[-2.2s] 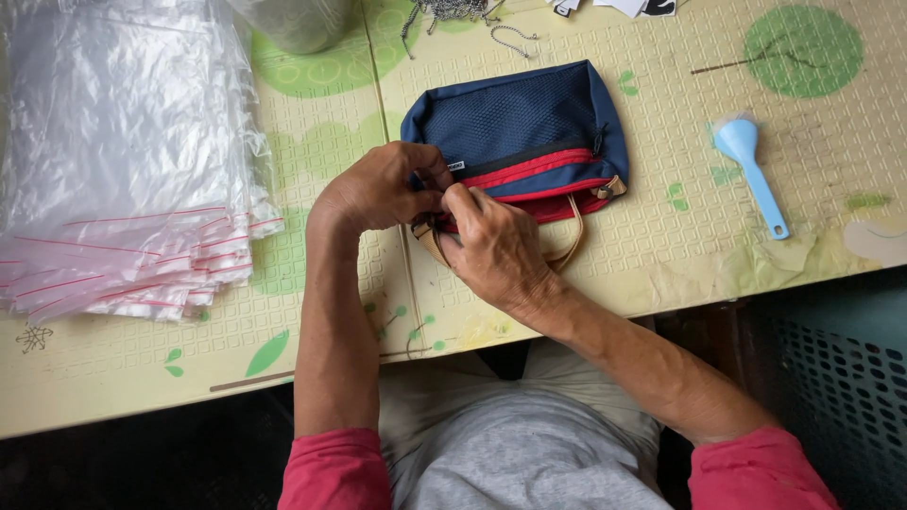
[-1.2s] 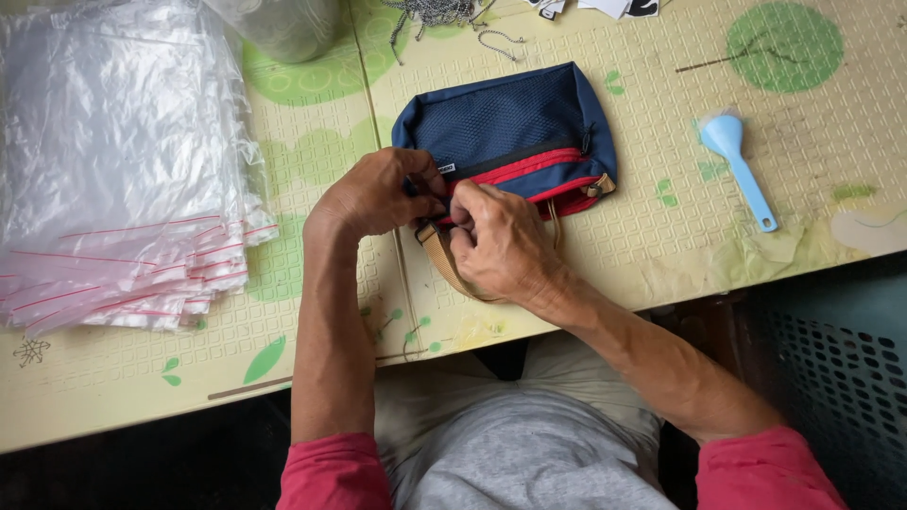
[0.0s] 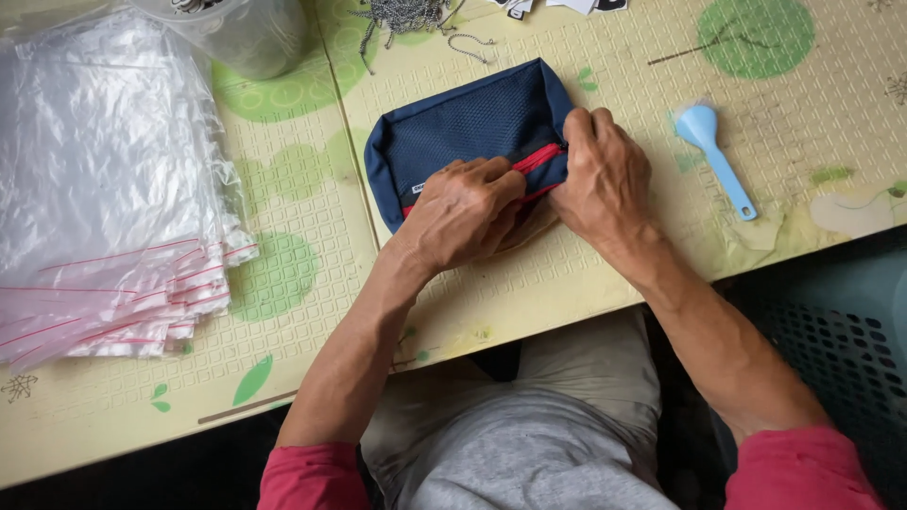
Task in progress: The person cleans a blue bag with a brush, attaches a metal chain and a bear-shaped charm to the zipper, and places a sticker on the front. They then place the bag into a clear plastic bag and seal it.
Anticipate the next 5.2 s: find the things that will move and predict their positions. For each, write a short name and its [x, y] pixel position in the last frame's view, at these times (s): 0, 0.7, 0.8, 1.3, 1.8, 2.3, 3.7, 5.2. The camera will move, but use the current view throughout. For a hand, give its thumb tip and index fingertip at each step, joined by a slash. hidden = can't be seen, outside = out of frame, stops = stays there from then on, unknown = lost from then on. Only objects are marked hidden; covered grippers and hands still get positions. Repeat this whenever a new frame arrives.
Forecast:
navy blue zipper bag with red trim: [472, 152] [475, 151] [476, 149] [472, 149] [472, 150] [472, 150] [462, 157] [455, 160]
left hand: [511, 211]/[509, 201] [517, 199]/[518, 191] [520, 199]/[518, 191] [507, 203]/[506, 199] [498, 200]/[493, 203] [475, 231]/[488, 218] [470, 239]/[464, 228] [490, 233]/[479, 217]
right hand: [566, 162]/[571, 143] [555, 208]/[576, 171] [563, 210]/[564, 197] [567, 181]/[563, 189] [567, 200]/[561, 194] [484, 236]/[506, 227] [538, 213]/[549, 206] [520, 214]/[516, 224]

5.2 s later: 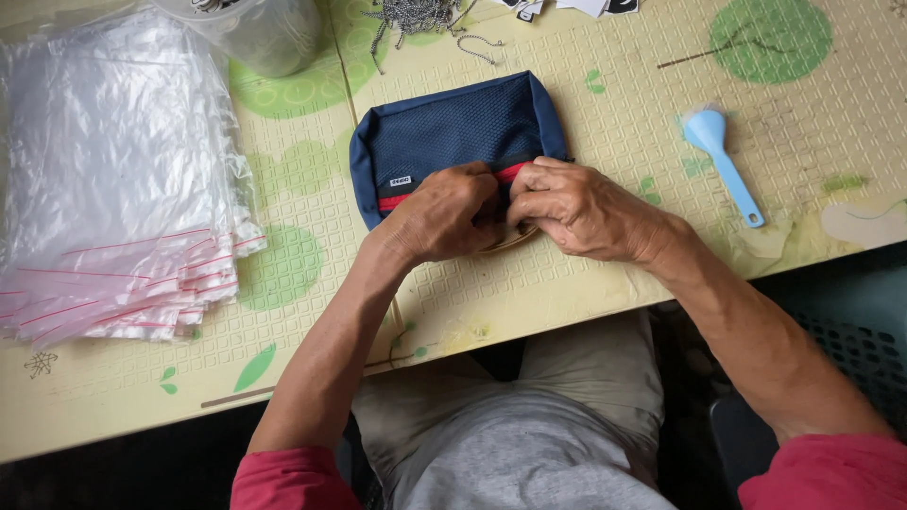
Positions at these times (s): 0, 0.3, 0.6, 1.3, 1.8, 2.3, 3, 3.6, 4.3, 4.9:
short metal ball chain: [478, 47] [478, 47] [478, 47] [478, 47] [478, 47] [469, 42] [494, 33] [541, 191] [532, 194] [541, 214]
left hand: [492, 234]/[482, 217] [492, 233]/[484, 218] [507, 227]/[501, 208] [548, 208]/[529, 185] [542, 196]/[545, 189] [537, 194]/[547, 179] [525, 186]/[540, 185] [531, 183]/[534, 178] stops
right hand: [521, 214]/[517, 224] [548, 204]/[543, 221] [551, 205]/[541, 208] [533, 112]/[531, 111] [472, 7]/[477, 10] [462, 52]/[477, 21] [505, 34]/[503, 49] [549, 185]/[545, 186] [536, 190]/[543, 194] [527, 197]/[535, 199]

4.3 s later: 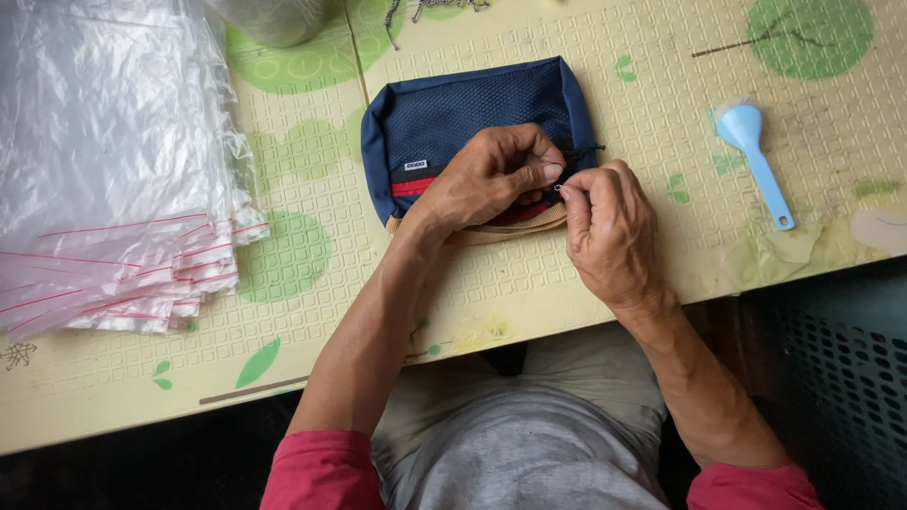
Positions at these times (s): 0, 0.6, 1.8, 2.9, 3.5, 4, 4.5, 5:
short metal ball chain: [561, 188] [572, 210] [586, 212] [578, 209] [581, 210] [557, 206] [562, 200] [560, 197]
left hand: [562, 174]/[560, 173] [562, 171]/[558, 171] [549, 177]/[558, 174] [547, 195]/[554, 188] [548, 199]/[554, 178] [542, 194]/[554, 177] [548, 204]/[552, 186] [559, 224]/[557, 187]
right hand: [566, 185]/[572, 189] [557, 192]/[565, 194] [561, 188]/[562, 194] [561, 191]/[565, 195] [565, 193]/[563, 197] [568, 204]/[553, 206] stops

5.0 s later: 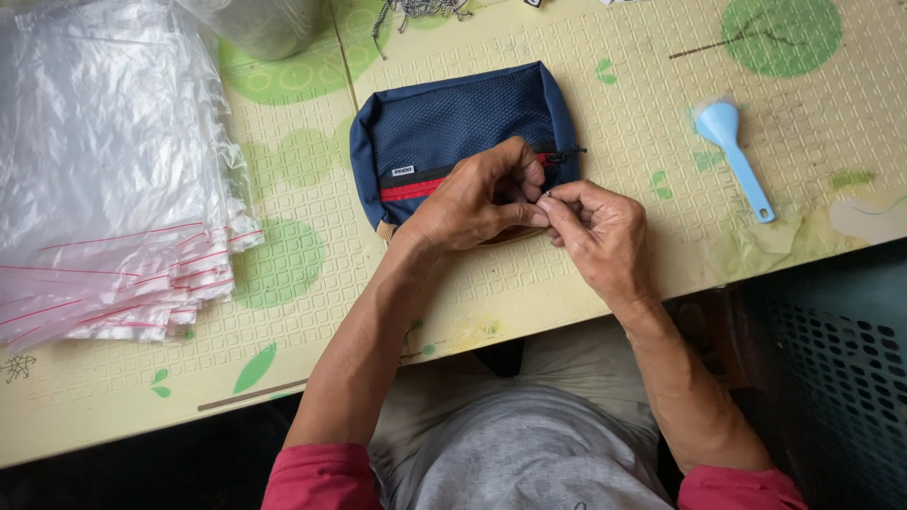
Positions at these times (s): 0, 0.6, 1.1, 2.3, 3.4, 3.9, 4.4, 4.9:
short metal ball chain: [546, 197] [541, 202] [544, 211] [543, 215] [537, 204] [536, 206] [541, 206] [543, 219]
left hand: [545, 223]/[542, 187] [540, 214]/[540, 192] [541, 210]/[542, 199] [538, 216]/[539, 201] [537, 210]/[544, 199] stops
right hand: [549, 202]/[545, 207] [575, 194]/[559, 195] [554, 215]/[542, 218] [554, 213]/[557, 217] [533, 219]/[543, 203] [548, 214]/[540, 203] [555, 202]/[540, 197] [524, 226]/[540, 199]

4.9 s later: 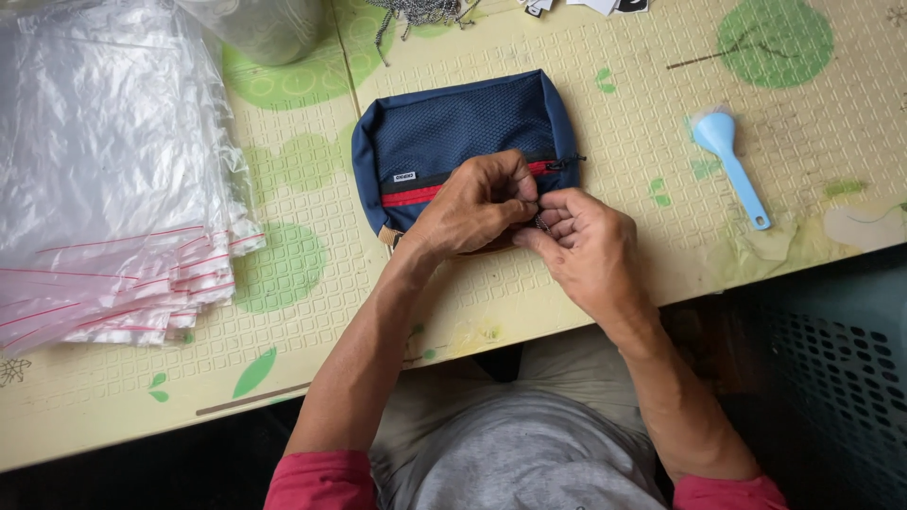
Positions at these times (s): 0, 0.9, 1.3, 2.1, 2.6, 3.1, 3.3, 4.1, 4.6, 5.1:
short metal ball chain: [543, 224] [544, 215] [542, 213] [542, 214] [548, 222] [537, 214] [540, 216] [555, 224] [551, 223] [561, 225]
left hand: [534, 211]/[535, 201] [531, 214]/[534, 207] [531, 211]/[534, 205] [529, 213]/[533, 204] [527, 211]/[532, 201] [528, 213]/[532, 204] [528, 211]/[531, 203] [522, 212]/[530, 202] [528, 212]/[532, 202] [524, 204]/[523, 187]
right hand: [525, 230]/[540, 204] [552, 210]/[541, 209] [554, 207]/[545, 205] [559, 206]/[541, 207] [537, 218]/[536, 206] [545, 216]/[536, 210] [547, 218]/[542, 211] [528, 215]/[533, 208] [539, 212]/[533, 211] [542, 208]/[537, 214]

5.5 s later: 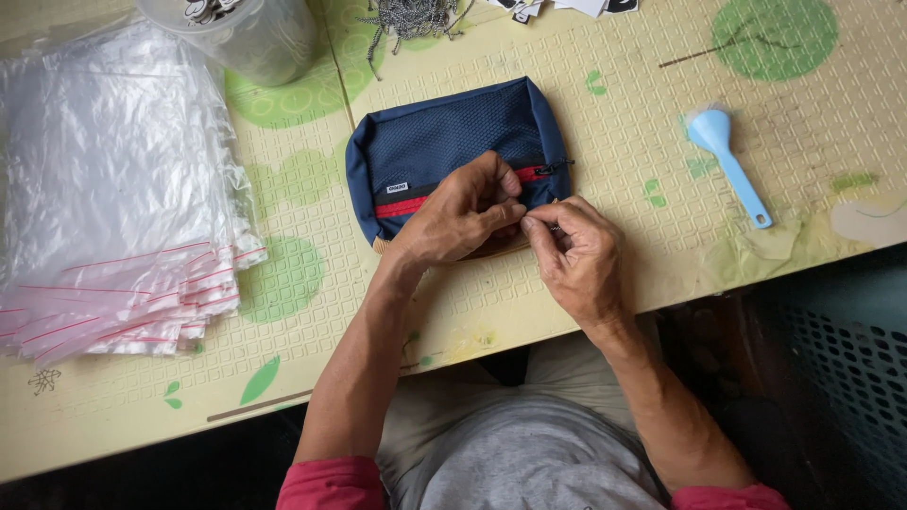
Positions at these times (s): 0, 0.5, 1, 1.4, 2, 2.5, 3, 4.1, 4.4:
short metal ball chain: [551, 229] [551, 227] [548, 226] [548, 224] [550, 222] [559, 213] [561, 216] [558, 215] [553, 220]
black and white bear-shaped charm: hidden hidden hidden outside [419, 83] [496, 196] [506, 212] [517, 231] [512, 240]
left hand: [519, 214]/[518, 199] [509, 193]/[502, 181] outside [223, 22]/outside [396, 99]/[398, 87] [498, 205]/[505, 189] [511, 218]/[515, 206] [516, 206]/[519, 176] [510, 209]/[510, 196]
right hand: [530, 216]/[526, 220] [528, 216]/[526, 221] [528, 215]/[529, 228] [529, 213]/[527, 224] [530, 217]/[527, 226] [537, 205]/[534, 204] [537, 203]/[536, 205] [542, 213]/[537, 199] [547, 217]/[533, 216]

